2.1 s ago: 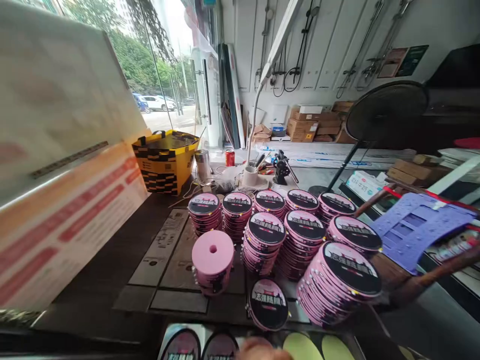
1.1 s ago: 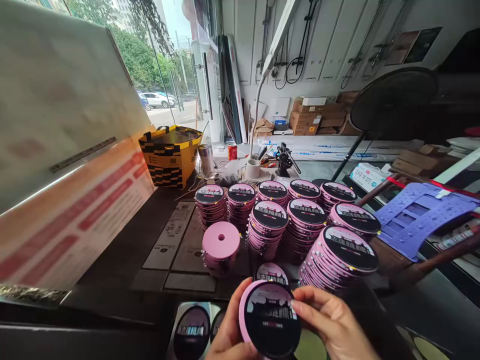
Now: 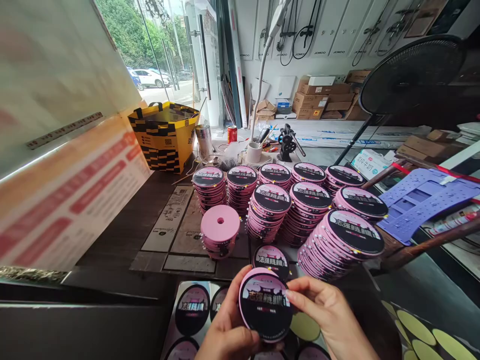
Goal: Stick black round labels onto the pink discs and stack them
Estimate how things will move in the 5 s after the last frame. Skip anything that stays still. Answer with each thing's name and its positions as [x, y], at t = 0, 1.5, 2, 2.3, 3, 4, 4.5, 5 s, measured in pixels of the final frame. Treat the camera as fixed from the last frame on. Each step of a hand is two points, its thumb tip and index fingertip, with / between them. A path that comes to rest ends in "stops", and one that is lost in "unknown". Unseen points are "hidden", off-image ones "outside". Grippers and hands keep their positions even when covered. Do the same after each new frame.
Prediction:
pink disc: [264, 303] [260, 301] [273, 263] [272, 257] stops
black round label: [266, 306] [263, 302] [273, 261] [272, 256] stops
black round label: [312, 353] [312, 353] [312, 353] [312, 353] [312, 353] outside outside [312, 325]
label backing sheet: [244, 328] [244, 328] [244, 328] [244, 328] [268, 320] [259, 325] [262, 325] [234, 325]
right hand: [283, 291]/[285, 292] [278, 284]/[281, 280] [289, 255]/[289, 251] [292, 268]/[292, 256] [326, 344]/[319, 334] [332, 351]/[324, 350] outside [330, 304]/[327, 302]

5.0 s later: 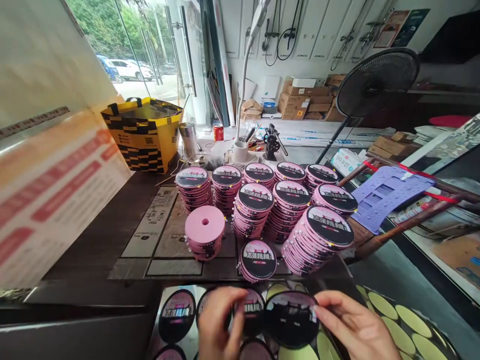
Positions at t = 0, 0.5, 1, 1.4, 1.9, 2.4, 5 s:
pink disc: [205, 223] [203, 232] [238, 297] [242, 298] [241, 297] [240, 296] [259, 257]
black round label: [293, 319] [198, 234] [236, 290] [241, 301] [242, 300] [242, 300] [259, 256]
left hand: [238, 294]/[244, 286] [198, 245]/[188, 219] [230, 322]/[220, 268] [245, 345]/[229, 268] [242, 338]/[227, 267] [240, 335]/[226, 268] unknown
right hand: [310, 297]/[308, 294] [218, 232]/[223, 228] [257, 273]/[260, 267] [260, 283]/[262, 283] [261, 282]/[263, 283] [259, 283]/[261, 284] [276, 255]/[276, 249]

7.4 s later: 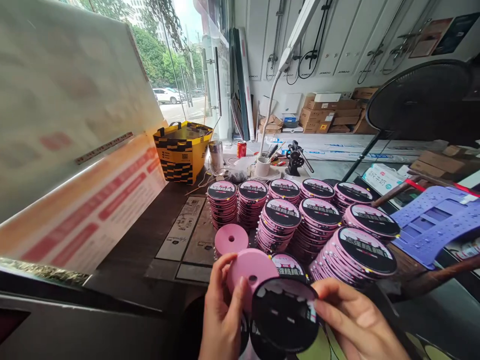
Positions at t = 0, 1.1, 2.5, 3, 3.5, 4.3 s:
pink disc: [252, 279] [276, 318] hidden hidden [289, 267] [289, 267]
black round label: [285, 314] [278, 321] hidden hidden [290, 266] [290, 266]
label backing sheet: [277, 345] [277, 345] [277, 345] [277, 345] [277, 345] [305, 345]
left hand: [244, 277]/[234, 257] [273, 344]/[259, 285] unknown
right hand: [312, 306]/[310, 302] [297, 304]/[298, 304] unknown

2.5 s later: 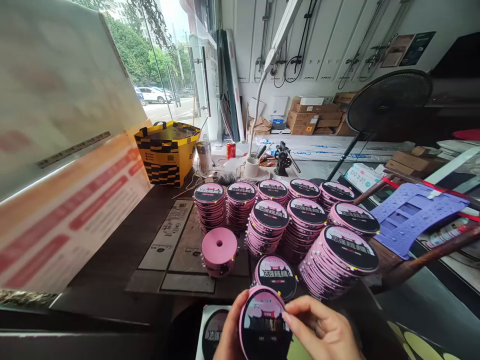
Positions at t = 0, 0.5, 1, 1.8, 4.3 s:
pink disc: [219, 245] [219, 245] [219, 245] [219, 245] [255, 308]
label backing sheet: [274, 340] [274, 340] [274, 340] outside [270, 341]

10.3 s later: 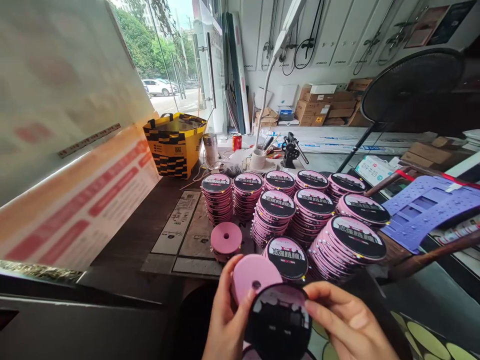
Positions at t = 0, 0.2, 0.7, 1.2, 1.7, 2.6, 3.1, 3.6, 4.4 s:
pink disc: [256, 284] [270, 308] [278, 317] [278, 317] [277, 317] [276, 318] [289, 288] [289, 251] [288, 255]
black round label: [280, 322] [277, 315] [280, 321] [279, 322] [278, 323] [277, 321] [289, 288] [289, 249] [287, 254]
label backing sheet: [296, 345] [296, 345] [296, 345] [296, 345] [296, 345] [296, 345] [296, 345] [296, 345] [301, 334]
left hand: [250, 288]/[239, 258] [264, 326]/[253, 275] outside/[265, 278] [277, 358]/[266, 280] [277, 353]/[267, 280] [281, 349]/[269, 283] [264, 302]/[255, 267] [265, 334]/[274, 313] [278, 330]/[297, 321]
right hand: [302, 303]/[297, 296] [296, 297]/[292, 293] [294, 298]/[294, 297] [293, 300]/[293, 299] [294, 301]/[293, 300] [293, 300]/[290, 298] [303, 276]/[298, 263] [306, 251]/[304, 237] [290, 275]/[289, 248]

